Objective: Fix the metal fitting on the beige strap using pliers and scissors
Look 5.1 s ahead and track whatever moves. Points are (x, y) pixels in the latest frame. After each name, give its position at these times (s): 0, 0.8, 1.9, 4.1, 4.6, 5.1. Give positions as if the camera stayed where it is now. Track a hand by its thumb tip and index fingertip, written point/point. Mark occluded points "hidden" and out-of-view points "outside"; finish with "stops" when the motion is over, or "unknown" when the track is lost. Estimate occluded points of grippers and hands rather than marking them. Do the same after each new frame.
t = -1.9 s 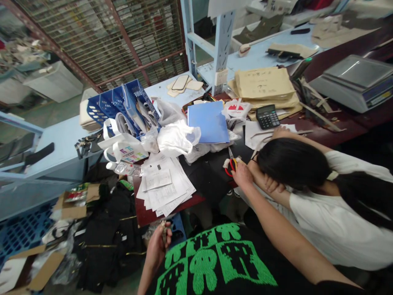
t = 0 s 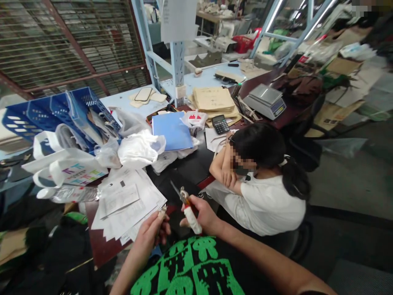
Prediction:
red and yellow handled scissors: (186, 205) (207, 175) (206, 207) (254, 220) (228, 217) (206, 210)
beige strap with metal buckle: (162, 214) (187, 201) (173, 200) hidden (189, 195) (180, 194)
left hand: (166, 211)/(169, 220) (191, 202)/(189, 209) (176, 202)/(176, 209) unknown
right hand: (178, 224)/(185, 211) (187, 197)/(191, 193) (206, 224)/(206, 222) (228, 235)/(231, 230) (222, 231)/(218, 232) (202, 222)/(203, 228)

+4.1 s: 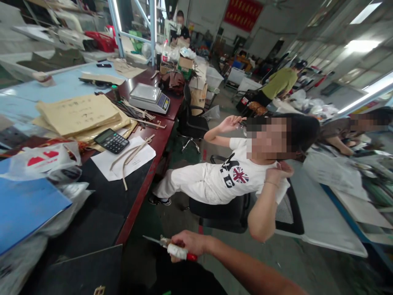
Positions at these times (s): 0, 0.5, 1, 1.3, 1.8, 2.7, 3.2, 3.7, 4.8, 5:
red and yellow handled scissors: (172, 247) (157, 270) outside outside outside outside outside (124, 290) outside outside
right hand: (172, 271)/(175, 256) outside/(156, 293) outside outside outside outside outside outside outside outside

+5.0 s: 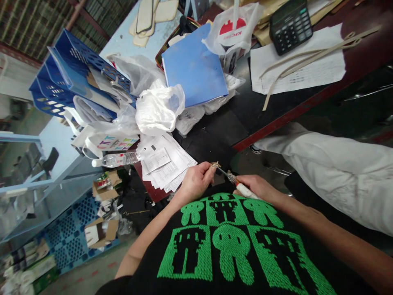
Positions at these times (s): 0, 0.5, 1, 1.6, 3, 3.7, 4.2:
red and yellow handled scissors: (238, 184) (220, 178) (207, 179) (200, 177) (191, 172) stops
beige strap with metal buckle: (214, 166) (196, 163) (180, 168) (174, 168) (175, 163) (173, 162) (171, 161)
left hand: (216, 167)/(214, 180) (197, 164)/(197, 165) (179, 169)/(184, 178) (175, 169)/(175, 181) (175, 163)/(178, 168) (174, 161)/(175, 169) (172, 161)/(174, 166)
right hand: (231, 192)/(239, 193) (214, 184)/(223, 187) (198, 187)/(208, 187) (193, 182)/(201, 182) (185, 177)/(193, 178) stops

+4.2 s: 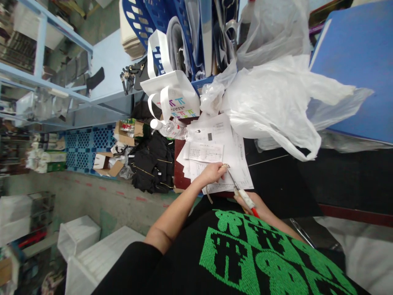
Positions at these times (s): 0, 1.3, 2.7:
red and yellow handled scissors: (243, 193) (276, 187) (325, 230)
beige strap with metal buckle: (225, 167) (249, 191) (280, 229)
left hand: (226, 168)/(225, 175) (250, 195)/(246, 204) (284, 236)/(278, 241)
right hand: (232, 196)/(240, 203) (256, 186)/(258, 193) (288, 225)/(290, 228)

